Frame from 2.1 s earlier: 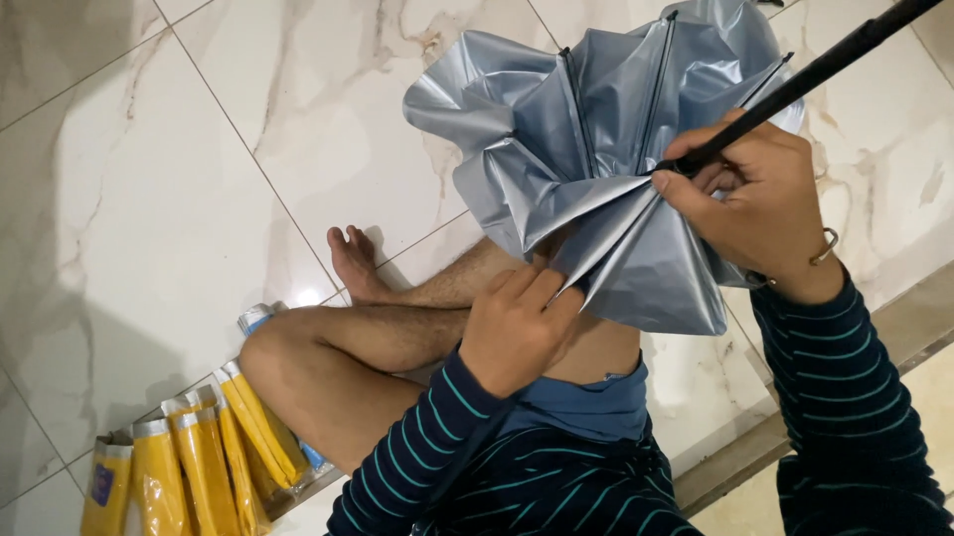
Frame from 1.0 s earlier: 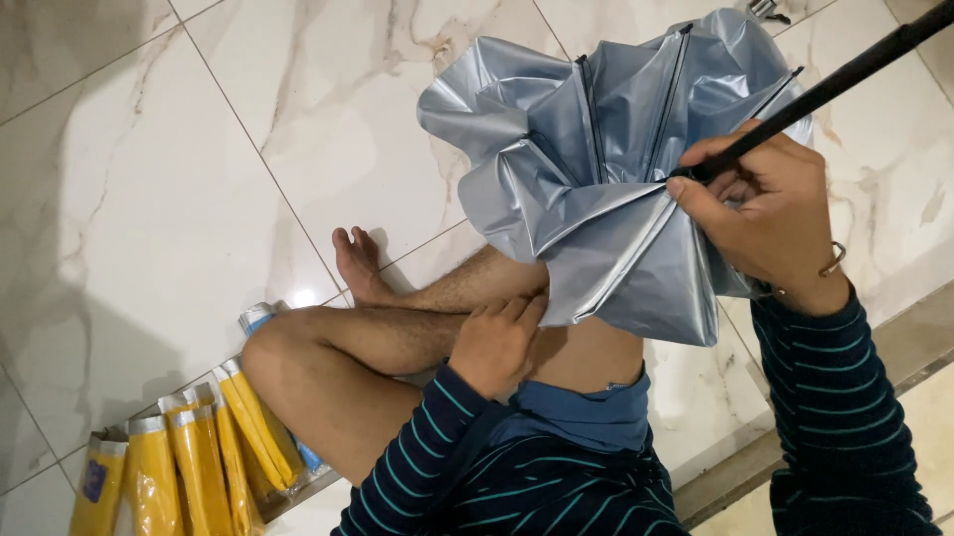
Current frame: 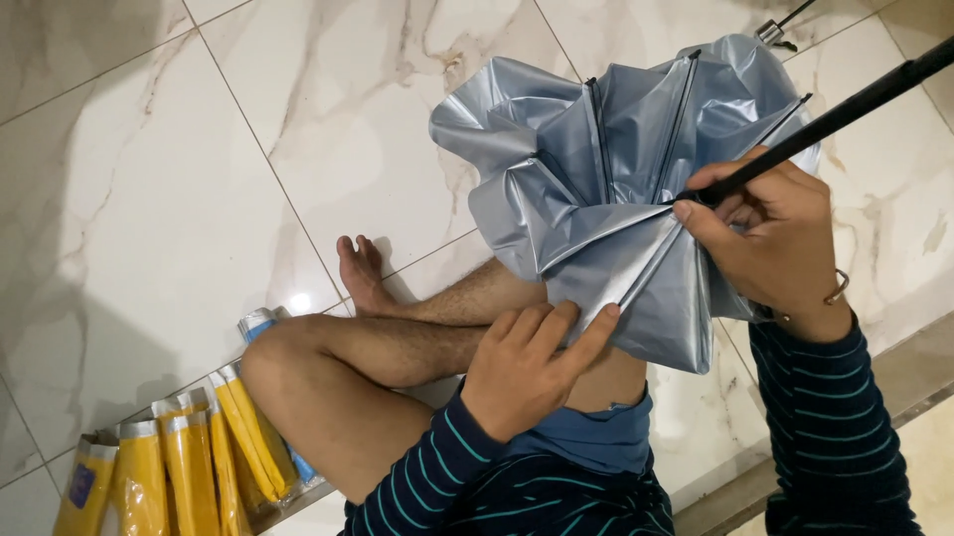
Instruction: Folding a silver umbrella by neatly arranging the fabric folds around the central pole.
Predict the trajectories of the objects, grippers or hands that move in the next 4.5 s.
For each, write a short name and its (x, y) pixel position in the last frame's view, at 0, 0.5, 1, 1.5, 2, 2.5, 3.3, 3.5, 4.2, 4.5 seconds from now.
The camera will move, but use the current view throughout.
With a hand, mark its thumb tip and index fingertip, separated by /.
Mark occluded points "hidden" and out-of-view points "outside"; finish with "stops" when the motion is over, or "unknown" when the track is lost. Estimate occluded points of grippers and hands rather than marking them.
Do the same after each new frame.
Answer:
silver umbrella with black pole: (641, 201) (642, 202) (632, 206) (625, 213) (623, 228) (649, 229) (673, 208) (671, 206) (664, 189) (660, 197)
left hand: (566, 331)/(614, 307) (560, 327)/(597, 316) (565, 324)/(570, 332) (544, 349)/(553, 345) (545, 310)/(520, 270) (612, 277)/(600, 239) (592, 317)/(671, 245) (573, 299)/(605, 255) (542, 334)/(542, 315) (624, 373)/(566, 341)
right hand: (679, 199)/(691, 187) (679, 204)/(692, 188) (675, 205)/(684, 191) (666, 216)/(674, 199) (711, 245)/(717, 202) (687, 248)/(703, 217) (687, 214)/(702, 197) (695, 205)/(711, 191) (707, 176)/(721, 169) (696, 185)/(709, 178)

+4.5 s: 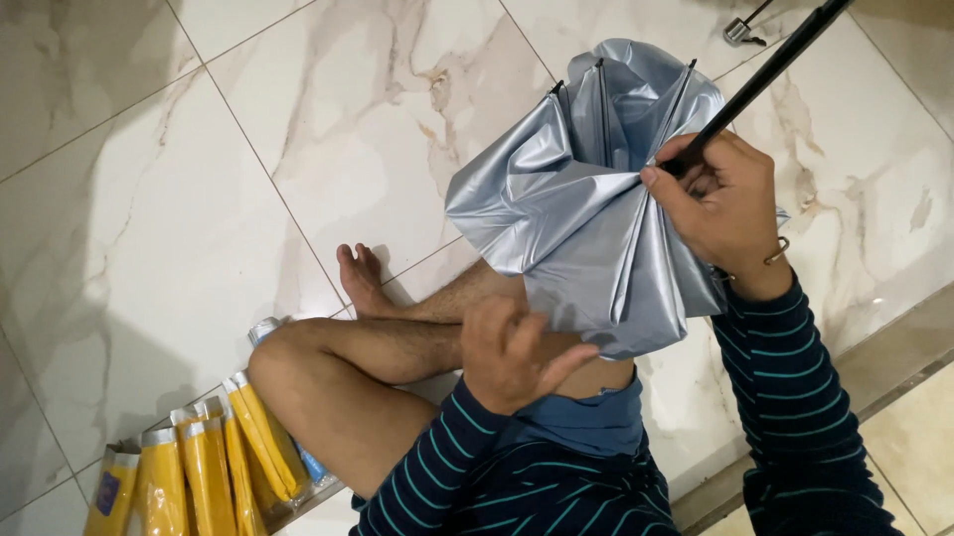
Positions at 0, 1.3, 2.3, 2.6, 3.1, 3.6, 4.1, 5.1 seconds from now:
silver umbrella with black pole: (619, 182) (621, 211) (612, 199) (612, 202) (608, 203) (630, 198) (628, 196) (621, 195)
left hand: (597, 346)/(537, 316) (552, 219)/(549, 184) (621, 305)/(606, 263) (588, 294)/(571, 266) (540, 284)/(522, 288) (514, 301)/(519, 294) (551, 251)/(532, 276) (505, 282)/(510, 242)
right hand: (649, 168)/(660, 160) (665, 216)/(670, 173) (630, 192)/(638, 180) (631, 194)/(637, 186) (635, 196)/(636, 192) (664, 184)/(665, 181) (658, 185)/(660, 181) (651, 179)/(653, 177)

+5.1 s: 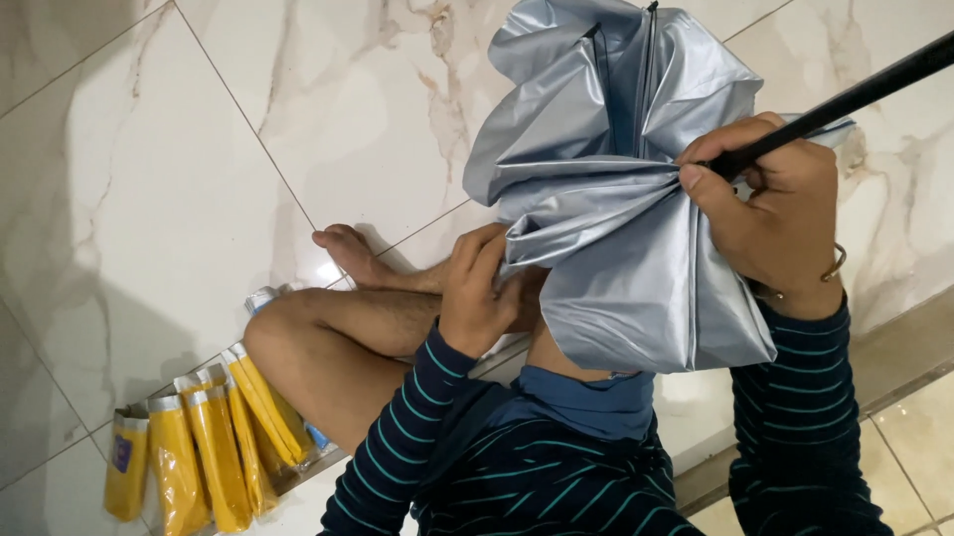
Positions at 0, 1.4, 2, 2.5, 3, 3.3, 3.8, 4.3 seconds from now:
silver umbrella with black pole: (648, 179) (601, 162) (577, 168) (591, 180) (606, 165) (621, 152) (585, 159) (568, 155)
left hand: (510, 270)/(516, 229) (457, 251)/(458, 276) (482, 257)/(481, 255) (490, 260)/(499, 259) (529, 279)/(482, 201) (490, 255)/(497, 238) (431, 234)/(433, 215) (447, 287)/(422, 225)
right hand: (687, 162)/(690, 161) (626, 150)/(638, 142) (607, 155)/(608, 144) (626, 170)/(631, 157) (647, 144)/(651, 138) (666, 136)/(673, 132) (606, 150)/(615, 141) (603, 136)/(602, 134)

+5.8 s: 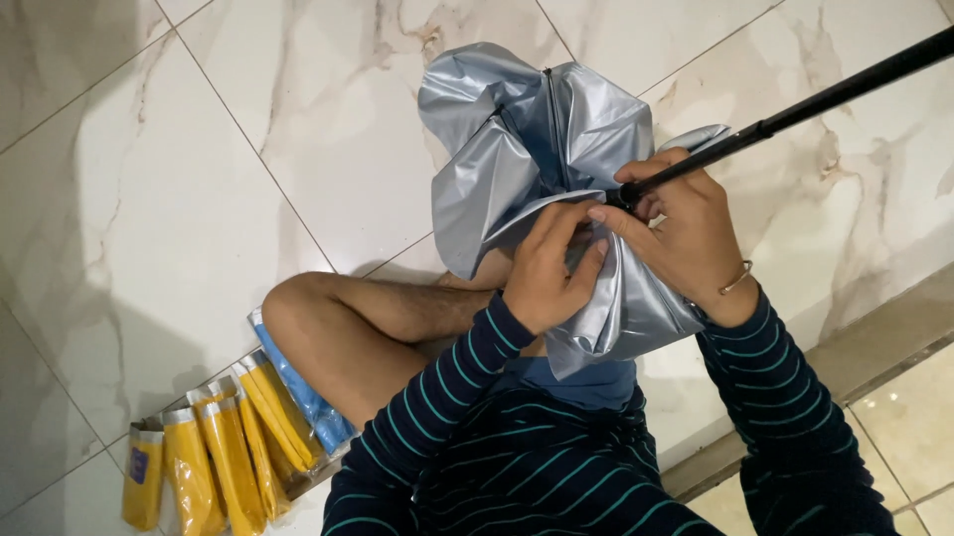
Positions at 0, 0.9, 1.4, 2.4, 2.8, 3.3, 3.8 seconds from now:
silver umbrella with black pole: (584, 194) (562, 208) (560, 218) (564, 205) (571, 209) (574, 218) (579, 229)
left hand: (598, 243)/(602, 203) (507, 217)/(490, 179) (492, 240)/(512, 187) (531, 268)/(564, 217) (502, 284)/(523, 271) (500, 308)/(490, 283) (484, 340)/(477, 310)
right hand: (599, 208)/(620, 177) (584, 227)/(590, 208) (588, 234)/(585, 214) (577, 214)/(574, 201) (595, 202)/(599, 195) (600, 211)/(605, 206) (599, 224)/(607, 220)

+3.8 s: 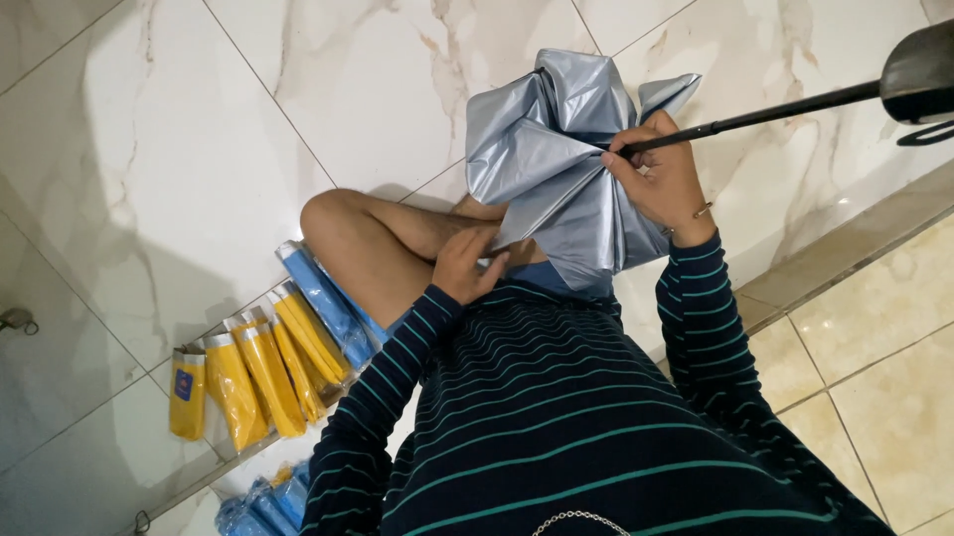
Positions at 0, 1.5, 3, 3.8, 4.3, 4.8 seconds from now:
left hand: (505, 254)/(500, 229) (555, 178)/(564, 164) (483, 192)/(483, 192) (480, 201)/(490, 185) (532, 219)/(517, 192) (517, 209)/(527, 186)
right hand: (606, 152)/(612, 149) (581, 153)/(580, 129) (586, 150)/(590, 144) (590, 140)/(593, 138) (603, 134)/(608, 131) (588, 135)/(592, 130)

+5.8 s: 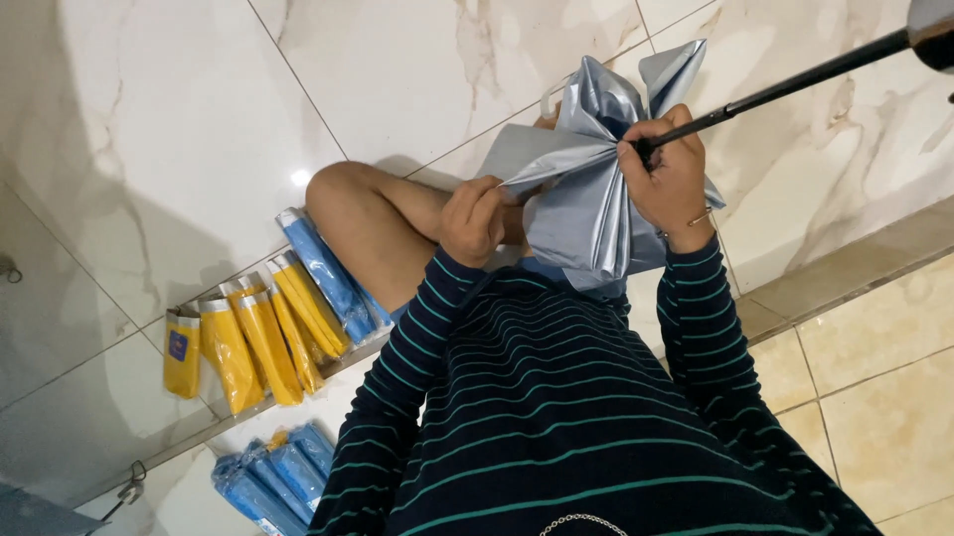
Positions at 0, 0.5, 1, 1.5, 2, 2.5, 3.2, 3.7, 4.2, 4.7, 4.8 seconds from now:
silver umbrella with black pole: (608, 153) (620, 151) (616, 177) (629, 216) (612, 212) (618, 179) (602, 182) (614, 185) stops
left hand: (503, 190)/(506, 188) (539, 234)/(494, 172) (523, 238)/(532, 219) (505, 242)/(498, 228) (523, 189)/(540, 175) (490, 131)/(496, 136) (490, 164)/(501, 152) (504, 172)/(491, 105) (465, 156)/(471, 134) (493, 161)/(504, 150) (472, 152)/(477, 147)
right hand: (621, 142)/(628, 138) (642, 131)/(648, 129) (631, 165)/(641, 163) (641, 212)/(642, 202) (626, 216)/(622, 208) (632, 170)/(631, 158) (612, 181)/(608, 173) (624, 183)/(621, 174) (627, 185)/(627, 177) (619, 187)/(618, 177) (629, 185)/(629, 178)

